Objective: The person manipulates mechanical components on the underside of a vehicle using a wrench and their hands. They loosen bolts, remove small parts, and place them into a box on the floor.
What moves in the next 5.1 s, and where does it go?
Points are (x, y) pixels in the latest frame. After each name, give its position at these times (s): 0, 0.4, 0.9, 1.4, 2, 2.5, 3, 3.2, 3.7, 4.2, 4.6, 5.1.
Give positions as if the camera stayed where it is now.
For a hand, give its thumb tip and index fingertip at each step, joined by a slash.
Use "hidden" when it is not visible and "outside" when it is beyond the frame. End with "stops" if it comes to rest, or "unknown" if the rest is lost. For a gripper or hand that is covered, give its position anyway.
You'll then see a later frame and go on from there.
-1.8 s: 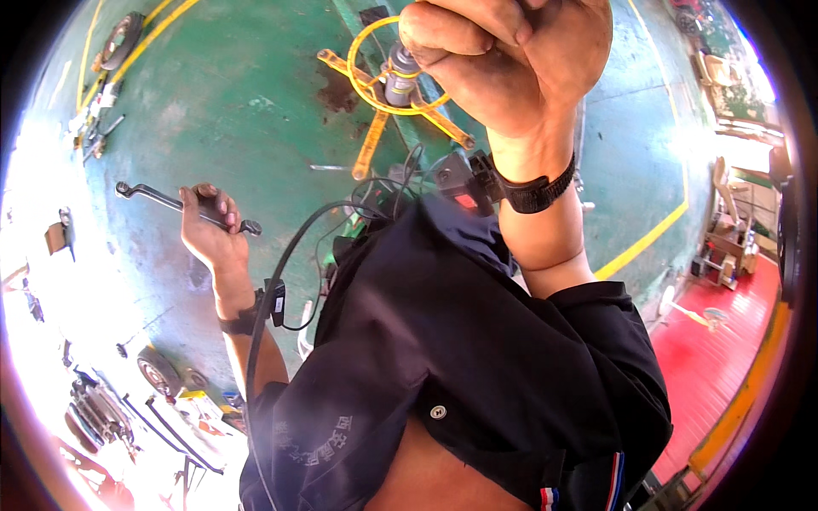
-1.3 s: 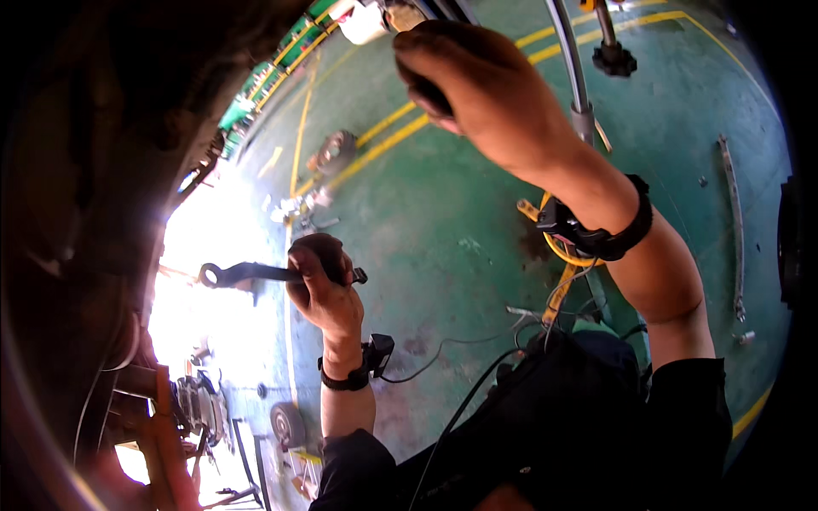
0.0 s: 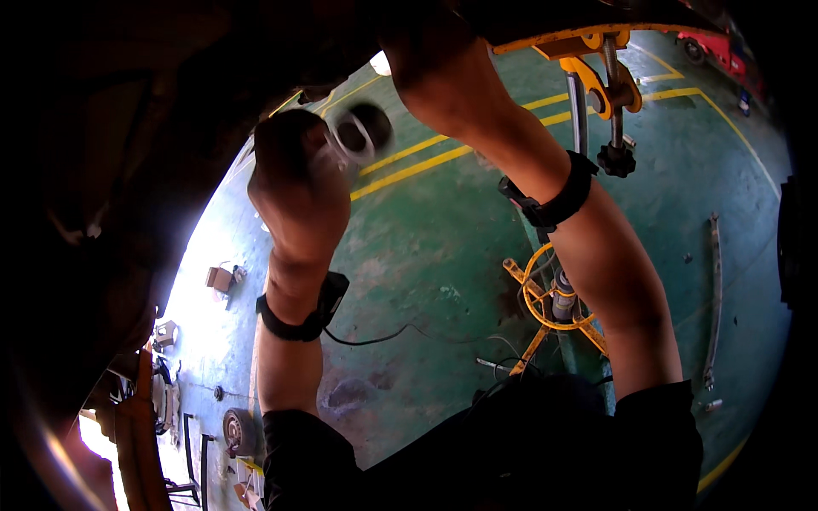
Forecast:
double-ended ring wrench: (320, 143) (342, 233) (328, 98) (356, 106) (382, 90) (386, 80) (384, 76) (380, 77) (385, 79) (376, 106) (360, 303) (318, 410)
left hand: (321, 140)/(313, 127) (330, 183)/(322, 163) (302, 104)/(297, 66) (348, 83)/(306, 46) (388, 56)/(317, 61) (395, 48)/(326, 51) (395, 55)/(322, 54) (391, 56)/(324, 58) (387, 47)/(332, 56) (361, 86)/(320, 64) (327, 251)/(318, 243) (305, 389)/(309, 384)
right hand: (389, 5)/(381, 7) (379, 24)/(377, 10) (383, 42)/(379, 28) (378, 36)/(373, 30) (387, 30)/(383, 17) (391, 51)/(382, 24) (392, 46)/(388, 23) (393, 39)/(390, 33) (393, 51)/(395, 29) (395, 73)/(398, 34) (339, 51)/(348, 56) (346, 44)/(350, 52)

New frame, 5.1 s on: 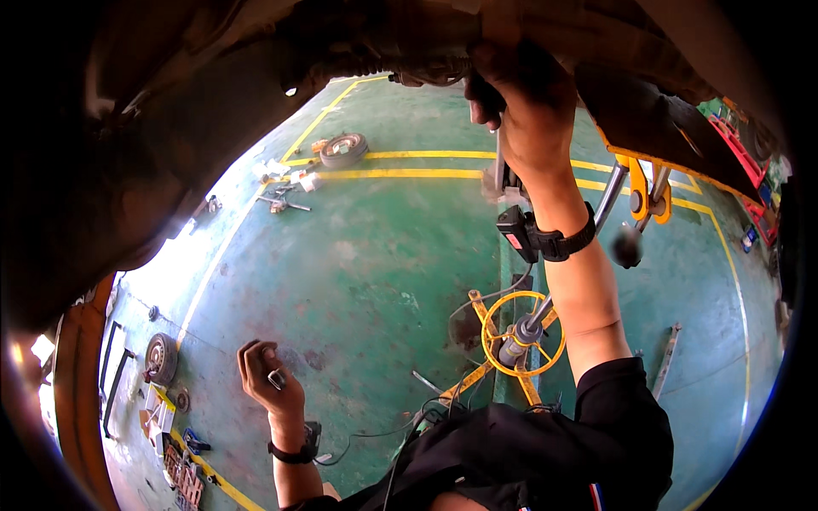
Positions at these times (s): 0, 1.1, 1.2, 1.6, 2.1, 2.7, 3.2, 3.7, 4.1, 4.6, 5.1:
double-ended ring wrench: (274, 377) (296, 368) (307, 363) (334, 339) (409, 80) (431, 127) (434, 129) (431, 133) (429, 133) (428, 134) (425, 139)
left hand: (267, 352)/(272, 348) (300, 352)/(312, 356) (312, 344)/(322, 347) (344, 316)/(353, 322) (429, 84)/(423, 81) (434, 44)/(439, 66) (434, 48)/(444, 70) (435, 49)/(442, 71) (434, 49)/(439, 69) (431, 49)/(440, 72) (429, 53)/(436, 79)
right hand: (484, 54)/(478, 61) (537, 72)/(524, 70) (530, 68)/(523, 71) (530, 55)/(524, 63) (543, 56)/(532, 47) (522, 56)/(513, 53) (538, 59)/(528, 48) (542, 57)/(533, 48) (538, 52)/(535, 42) (540, 52)/(530, 63) (520, 61)/(512, 59)

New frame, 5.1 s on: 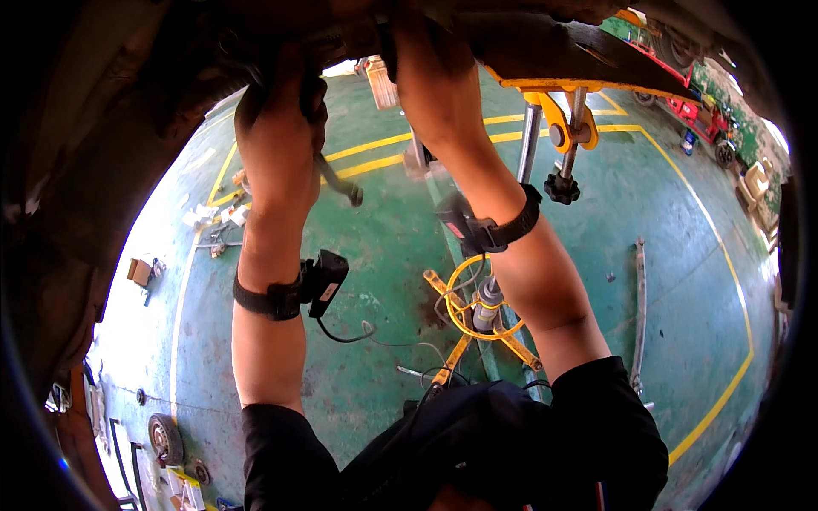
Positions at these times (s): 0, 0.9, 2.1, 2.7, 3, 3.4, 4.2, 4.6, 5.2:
double-ended ring wrench: (307, 143) (258, 373) (272, 382) (303, 398) (311, 391) (321, 381) (295, 392) (291, 404) (312, 391)
left hand: (288, 54)/(302, 78) (233, 348)/(254, 352) (250, 360)/(271, 367) (285, 373)/(305, 381) (295, 365)/(313, 373) (308, 352)/(328, 361) (278, 365)/(296, 374) (273, 377)/(292, 386) (298, 361)/(316, 372)
right hand: (386, 31)/(379, 32) (350, 33)/(345, 50) (359, 45)/(376, 41) (347, 54)/(382, 31) (347, 59)/(386, 13) (350, 64)/outside (359, 57)/outside (351, 60)/outside (409, 39)/(415, 27)

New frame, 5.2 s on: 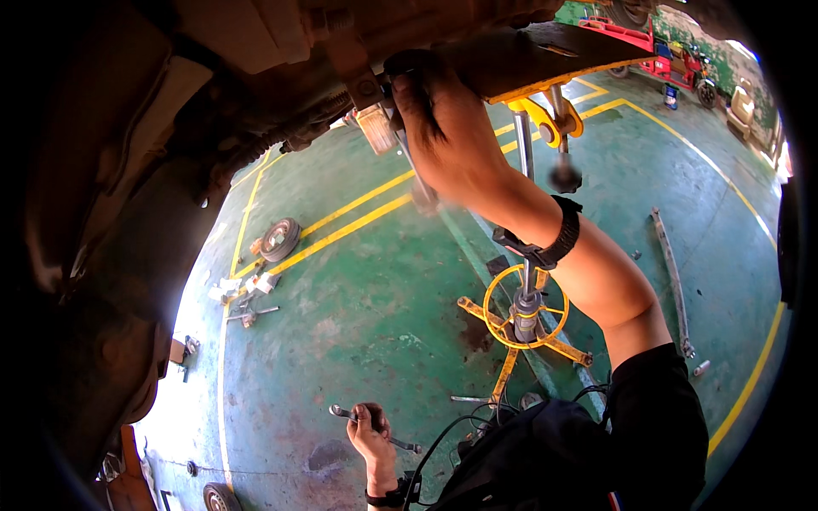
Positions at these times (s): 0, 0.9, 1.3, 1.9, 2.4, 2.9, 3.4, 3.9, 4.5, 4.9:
double-ended ring wrench: (373, 429) (391, 423) (384, 445) (389, 428) (330, 190) (353, 171) (349, 168) (353, 173) (357, 177) (382, 163)
left hand: (354, 404)/(374, 411) (375, 398)/(394, 404) (362, 422)/(383, 427) (372, 403)/(392, 410) (324, 118)/(344, 141) (319, 90)/(337, 105) (314, 95)/(331, 115) (313, 95)/(333, 114) (313, 101)/(337, 122) (354, 103)/(360, 100)
right hand: (400, 83)/(402, 71) (395, 113)/(396, 113) (393, 65)/(383, 66) (375, 66)/(371, 68) (391, 70)/(384, 74) (382, 66)/(379, 68) (384, 64)/(380, 75) (389, 64)/(379, 67) (443, 188)/(459, 219) (537, 258)/(540, 282)

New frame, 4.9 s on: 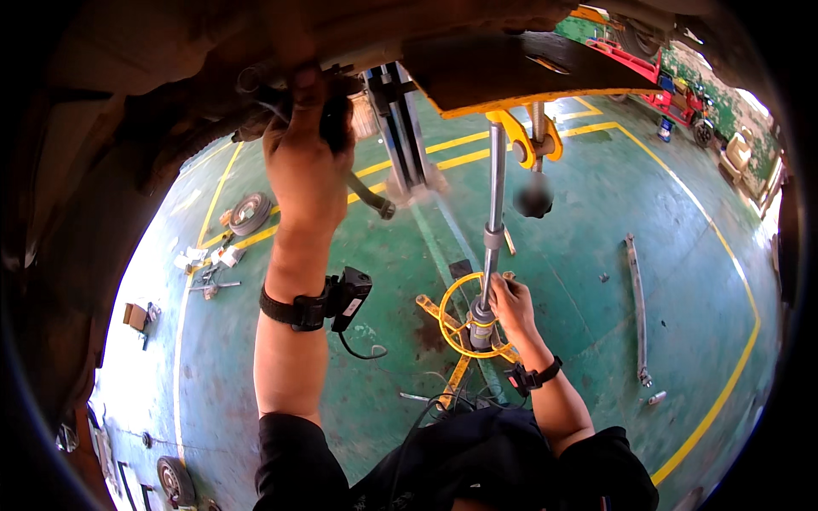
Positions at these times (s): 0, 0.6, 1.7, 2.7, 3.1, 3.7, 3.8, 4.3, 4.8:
double-ended ring wrench: (330, 161) (310, 148) (350, 387) (439, 386) (428, 383) (513, 365) (512, 368) (516, 373) (600, 315)
left hand: (307, 94)/(317, 91) (294, 67)/(322, 89) (349, 351)/(361, 369) (439, 350)/(450, 363) (426, 349)/(431, 360) (496, 349)/(507, 354) (494, 351)/(505, 356) (485, 369)/(494, 368) (589, 323)/(590, 309)
right hand: (495, 274)/(494, 298) (532, 299)/(526, 322) (512, 157)/(519, 169) (490, 187)/(503, 186) (497, 202)/(502, 185) (589, 31)/(585, 15) outside outside unknown

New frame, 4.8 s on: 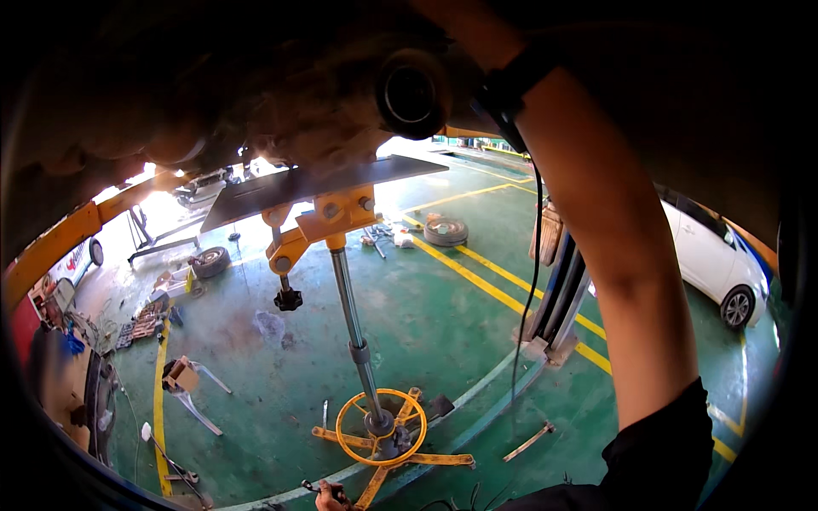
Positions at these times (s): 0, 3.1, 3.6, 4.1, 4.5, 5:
double-ended ring wrench: (331, 498) outside (363, 507) (361, 488) (360, 475) hidden
left hand: (319, 481)/(338, 487) (334, 505)/(355, 510) (345, 484)/(363, 493) (352, 480)/(365, 483) (363, 468)/(362, 466) (340, 401)/(359, 410)

